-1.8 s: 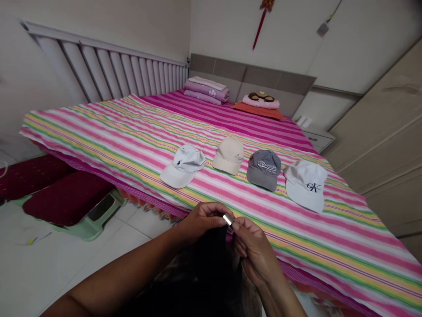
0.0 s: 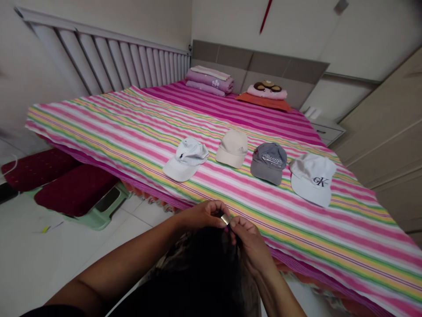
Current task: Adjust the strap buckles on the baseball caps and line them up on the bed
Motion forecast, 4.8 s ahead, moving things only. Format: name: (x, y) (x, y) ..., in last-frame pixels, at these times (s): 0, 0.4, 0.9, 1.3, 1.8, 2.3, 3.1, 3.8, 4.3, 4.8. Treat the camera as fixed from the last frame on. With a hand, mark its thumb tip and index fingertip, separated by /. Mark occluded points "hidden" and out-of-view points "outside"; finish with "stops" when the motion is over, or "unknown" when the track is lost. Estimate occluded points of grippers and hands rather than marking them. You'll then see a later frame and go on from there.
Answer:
dark navy baseball cap: (213, 259) (213, 259) (214, 257) (213, 256) (217, 252) (226, 256) (234, 265) (235, 265) (234, 259) (223, 228)
left hand: (227, 226)/(229, 217) (227, 227)/(229, 218) (225, 227)/(225, 215) (224, 227)/(228, 220) (228, 220)/(228, 223) (239, 215)/(234, 218) (242, 217)/(235, 216) (244, 212)/(244, 216) (238, 212)/(234, 216) (217, 182)/(221, 189)
right hand: (230, 219)/(232, 231) (230, 225)/(231, 236) (231, 229)/(230, 238) (228, 228)/(229, 237) (233, 225)/(235, 235) (247, 220)/(244, 235) (252, 220)/(252, 236) (253, 218)/(258, 235) (252, 216)/(252, 232) (250, 219)/(242, 213)

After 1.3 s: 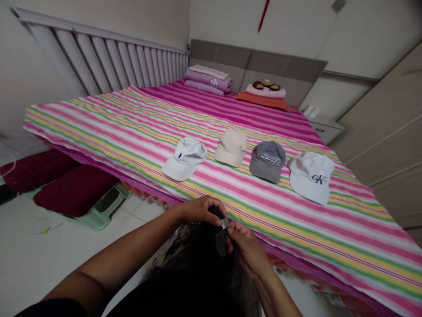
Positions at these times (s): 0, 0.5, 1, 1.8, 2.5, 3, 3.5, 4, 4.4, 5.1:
dark navy baseball cap: (212, 254) (216, 250) (225, 253) (232, 262) (233, 262) (232, 256) (222, 226) (209, 228) (207, 233) (208, 238)
left hand: (223, 225)/(227, 219) (227, 218)/(226, 221) (237, 213)/(232, 216) (240, 215)/(233, 214) (242, 210)/(243, 214) (236, 210)/(232, 214) (215, 181)/(219, 188) (200, 185)/(206, 189) (202, 193)/(208, 200) (203, 194)/(204, 203)
right hand: (227, 226)/(228, 235) (231, 223)/(234, 233) (245, 217)/(242, 233) (250, 218)/(250, 233) (251, 215)/(256, 233) (250, 213)/(251, 230) (249, 217)/(240, 211) (235, 211)/(228, 206) (233, 198)/(229, 202) (236, 201)/(234, 208)

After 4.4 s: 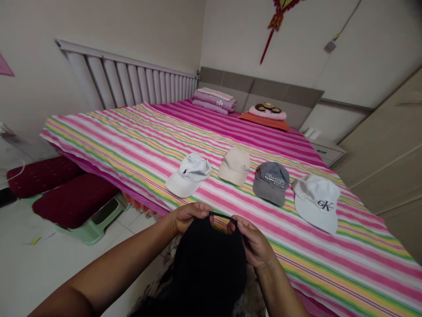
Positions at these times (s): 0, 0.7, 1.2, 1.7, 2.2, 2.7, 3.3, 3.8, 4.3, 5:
dark navy baseball cap: (210, 262) (210, 267) (207, 255) (211, 240) (209, 242) (218, 233) (249, 211) (224, 164) (202, 152) (204, 154)
white baseball cap with small dark emblem: (189, 174) (189, 174) (189, 174) (189, 174) (189, 174) (189, 174) (189, 174) (178, 170) (163, 173) (168, 177)
left hand: (206, 215)/(212, 222) (208, 216)/(207, 225) (202, 204)/(203, 211) (197, 194)/(208, 200) (192, 231)/(198, 226) (202, 209)/(208, 205) (174, 194)/(172, 194) (168, 188)/(168, 181) (157, 195)/(151, 185) (160, 206)/(161, 194)
right hand: (238, 223)/(234, 227) (241, 227)/(239, 233) (236, 237)/(228, 232) (238, 236)/(235, 228) (235, 248)/(226, 244) (231, 274)/(226, 259) (265, 244)/(260, 224) (231, 184)/(234, 175) (209, 158)/(207, 157) (203, 175)/(195, 182)

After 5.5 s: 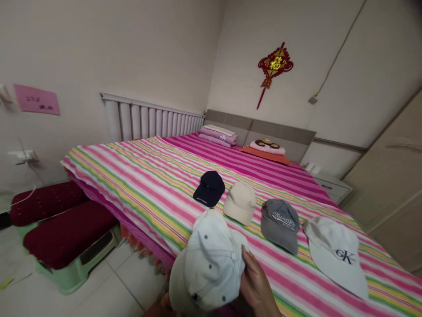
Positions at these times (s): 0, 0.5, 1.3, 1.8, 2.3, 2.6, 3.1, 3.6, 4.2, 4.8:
white baseball cap with small dark emblem: (208, 263) (224, 294) outside outside outside outside outside outside outside outside
left hand: outside/(189, 295) (188, 268)/(197, 266) (201, 259)/(209, 266) (212, 277)/(221, 273) (245, 292)/(246, 285) (258, 301)/(263, 290) (258, 301)/(264, 289) (261, 305)/(256, 284) outside/(255, 293) (257, 310)/(250, 289)
right hand: (242, 246)/(236, 240) (264, 279)/(256, 271) outside/(272, 312) outside outside outside outside (283, 310)/(279, 309) (264, 302)/outside (263, 293)/(261, 312)

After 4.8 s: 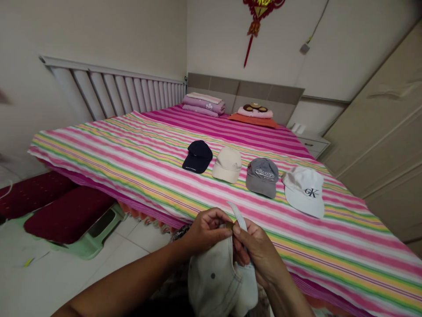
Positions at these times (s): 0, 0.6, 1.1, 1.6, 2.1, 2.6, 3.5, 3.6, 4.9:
white baseball cap with small dark emblem: (219, 276) (217, 269) (214, 271) (213, 273) (214, 273) (215, 274) (214, 273) (215, 273) (214, 268)
left hand: (231, 233)/(228, 222) (215, 215)/(219, 212) (215, 218)/(219, 215) (215, 222)/(219, 217) (216, 224)/(220, 219) (219, 229)/(224, 223) (220, 231)/(221, 223) (220, 231)/(222, 225) (221, 233)/(224, 226)
right hand: (236, 221)/(235, 234) (247, 213)/(240, 222) (228, 225)/(228, 244) (225, 228)/(228, 246) (224, 224)/(224, 242) (225, 227)/(226, 242) (223, 225)/(221, 241) (223, 225)/(221, 242) (223, 232)/(226, 242)

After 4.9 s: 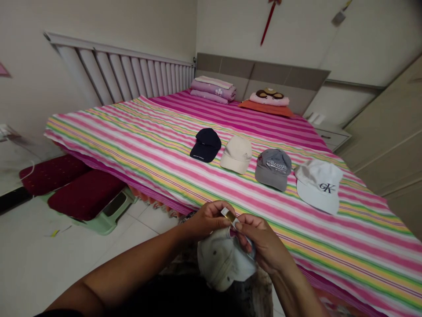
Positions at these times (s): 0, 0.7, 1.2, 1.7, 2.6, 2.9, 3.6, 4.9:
white baseball cap with small dark emblem: (224, 255) (223, 252) (225, 253) (230, 255) (235, 257) (239, 260) (241, 269) (243, 270)
left hand: (232, 223)/(235, 216) (231, 213)/(231, 212) (223, 207)/(221, 203) (243, 220)/(234, 223) (240, 216)/(234, 221) (240, 216)/(235, 220) (243, 227)/(241, 222) (246, 222)/(244, 231)
right hand: (234, 222)/(236, 231) (229, 221)/(228, 211) (234, 223)/(237, 227) (235, 225)/(238, 224) (261, 228)/(261, 240) (267, 225)/(267, 243) (252, 227)/(256, 241) (253, 221)/(259, 239)

